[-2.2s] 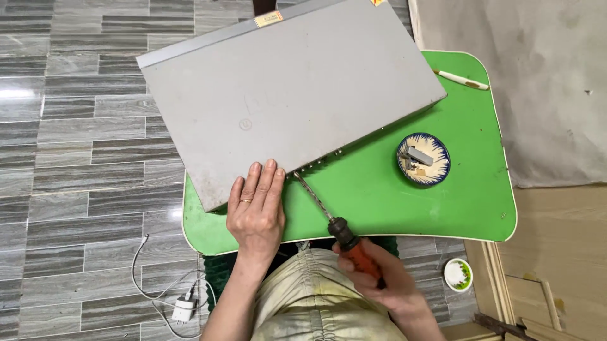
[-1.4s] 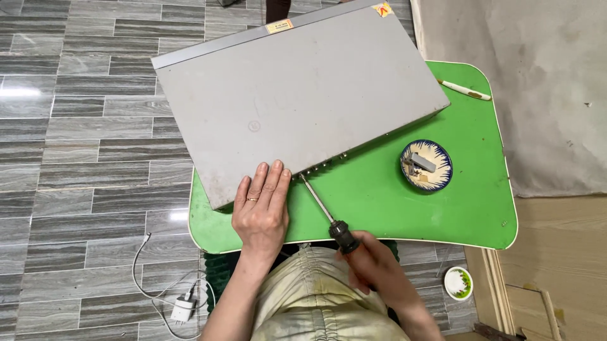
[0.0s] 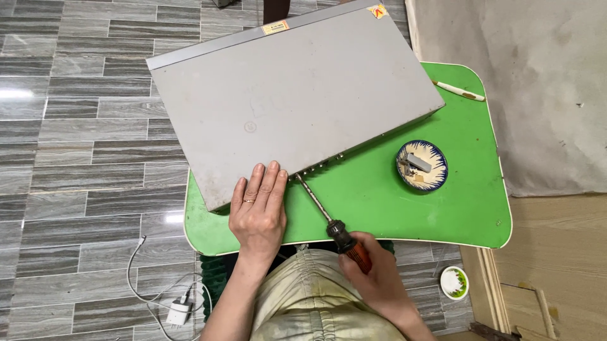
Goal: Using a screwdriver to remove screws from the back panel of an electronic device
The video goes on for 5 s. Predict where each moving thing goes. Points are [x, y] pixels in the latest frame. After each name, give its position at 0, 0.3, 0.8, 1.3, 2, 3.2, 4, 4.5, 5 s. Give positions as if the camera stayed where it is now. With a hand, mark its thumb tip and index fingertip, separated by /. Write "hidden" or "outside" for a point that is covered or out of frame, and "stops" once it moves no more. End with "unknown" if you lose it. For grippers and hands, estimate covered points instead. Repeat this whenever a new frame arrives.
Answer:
screwdriver with orange and black handle: [340, 234] [338, 236] [342, 234] [342, 232] [415, 236] [447, 155] [462, 152] [466, 150] [461, 156]
small gray rectangular bar: [418, 163] [418, 163] [418, 163] [418, 163] [418, 163] [437, 150] [437, 157] [440, 154] [420, 166]
left hand: [269, 188]/[285, 171] [269, 188]/[285, 171] [271, 187]/[285, 171] [273, 186]/[286, 172] [282, 185]/[284, 172] [381, 184]/[382, 177] [417, 161]/[419, 162] [417, 157]/[417, 156] [405, 191]/[410, 174]
right hand: [342, 258]/[344, 246] [351, 248]/[337, 244] [361, 236]/[334, 254] [365, 240]/[339, 250] [424, 272]/[404, 249] [439, 167]/[456, 156] [439, 168]/[455, 151] [442, 166]/[457, 152] [436, 168]/[456, 160]

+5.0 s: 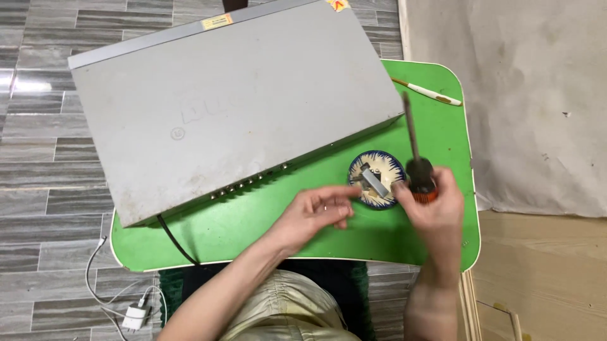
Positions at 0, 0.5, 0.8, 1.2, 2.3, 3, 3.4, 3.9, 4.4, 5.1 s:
screwdriver with orange and black handle: [420, 172] [356, 261] [350, 260] [350, 260] [323, 244] [307, 237] [306, 237] [306, 239] [305, 241] [317, 234]
small metal screw: hidden hidden [296, 199] [295, 202] [283, 183] [270, 176] [269, 175] [270, 174] [278, 173] [275, 175]
left hand: [349, 212]/[358, 192] [294, 199]/[296, 190] [291, 203]/[294, 192] [292, 206]/[296, 194] [230, 195]/[244, 180] [231, 188]/[248, 166] [226, 188]/[247, 165] [279, 230]/[283, 221] [284, 227]/[292, 219] [175, 198]/[192, 178]
right hand: [392, 185]/[416, 177] [359, 283]/[364, 259] [351, 278]/[361, 255] [349, 278]/[360, 254] [324, 262]/[328, 247] [309, 255]/[312, 238] [307, 255]/[311, 239] [314, 255]/[318, 243] [308, 281]/[329, 247] [329, 271]/[343, 243]

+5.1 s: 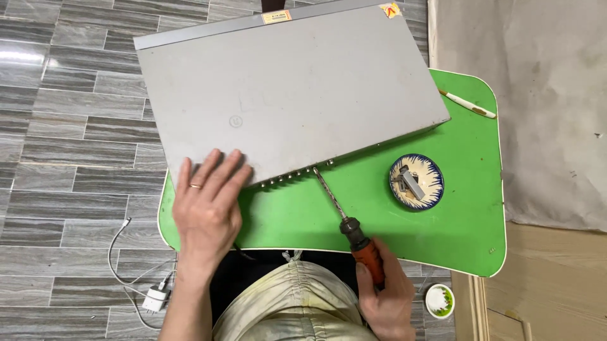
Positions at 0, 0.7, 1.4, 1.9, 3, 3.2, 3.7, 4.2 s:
left hand: [230, 183]/[250, 165] [232, 191]/[257, 173] stops
right hand: [363, 266]/[378, 241] [365, 260]/[375, 238] [355, 266]/[371, 249] [349, 265]/[347, 249] [367, 257]/[376, 237] [347, 265]/[368, 244] [361, 260]/[357, 241] [362, 262]/[352, 248]

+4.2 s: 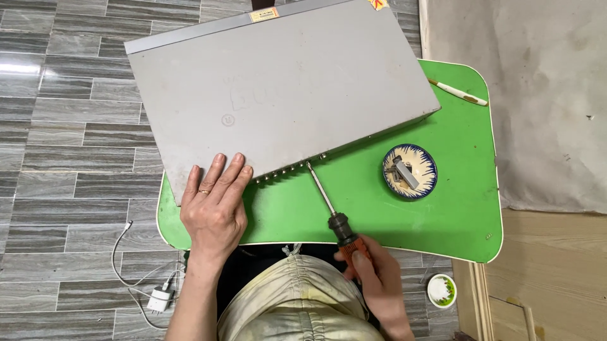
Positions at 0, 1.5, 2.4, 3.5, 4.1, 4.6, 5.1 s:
right hand: [358, 252]/[348, 239] [332, 268]/[347, 241] [366, 248]/[335, 249] [333, 265]/[349, 239] [337, 260]/[352, 244] [337, 263]/[355, 241] [338, 258]/[348, 250]

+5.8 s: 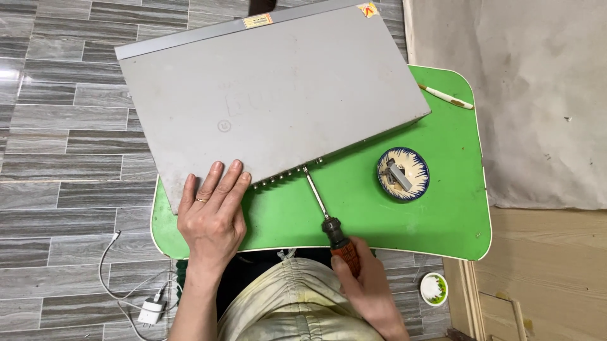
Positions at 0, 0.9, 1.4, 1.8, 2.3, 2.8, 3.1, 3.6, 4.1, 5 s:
screwdriver with orange and black handle: [333, 229] [330, 232] [337, 229] [368, 245] [407, 173] [430, 163] [461, 165] [454, 170] stops
small gray rectangular bar: [400, 177] [400, 177] [400, 177] [400, 177] [396, 174] [417, 170] [432, 172] [432, 177] stops
left hand: [226, 193]/[250, 175] [226, 192]/[248, 174] [227, 192]/[250, 174] [228, 194]/[250, 174] [248, 189]/[251, 172] [280, 184]/[279, 181] [358, 180]/[359, 183] [395, 160]/[391, 162] stops
right hand: [333, 260]/[335, 248] [331, 264]/[326, 263] [360, 242]/[352, 257] [386, 282]/[360, 285] [400, 190]/[425, 190] [415, 183]/[433, 178] [428, 185]/[444, 180] [423, 190]/[436, 185] stops

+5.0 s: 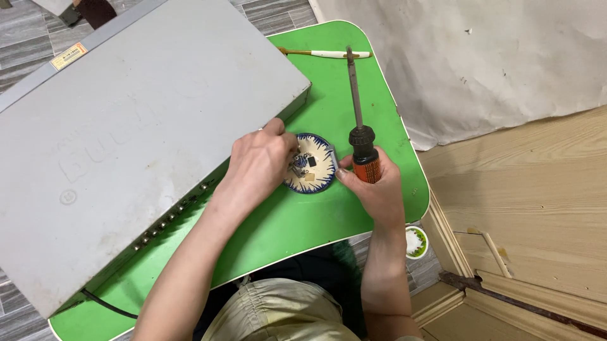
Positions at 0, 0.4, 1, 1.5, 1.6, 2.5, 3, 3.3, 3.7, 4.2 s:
screwdriver with orange and black handle: [362, 140] [357, 142] [358, 140] [354, 140] [348, 141] [340, 239] [342, 242] [339, 245] [327, 244] [325, 245]
small gray rectangular bar: [335, 161] [332, 163] [329, 164] [329, 162] [325, 161] [291, 170] stops
small metal screw: hidden hidden hidden hidden hidden [244, 221] [247, 226] [259, 223] [231, 227] [232, 233]
left hand: [285, 156]/[291, 156] [290, 162]/[297, 159] [291, 162]/[298, 158] [294, 151]/[295, 153] [293, 151]/[294, 153] [241, 221]/[244, 215] [235, 228]/[236, 219] [229, 228]/[239, 216] [226, 228]/[238, 222] [226, 232]/[238, 226]
right hand: [335, 173]/[348, 163] [333, 175]/[345, 165] [334, 175]/[348, 163] [332, 175]/[346, 163] [328, 173]/[343, 162] [351, 262]/[359, 230] [355, 267]/[364, 235] [352, 269]/[361, 237] [340, 267]/[349, 234] [340, 269]/[348, 236]

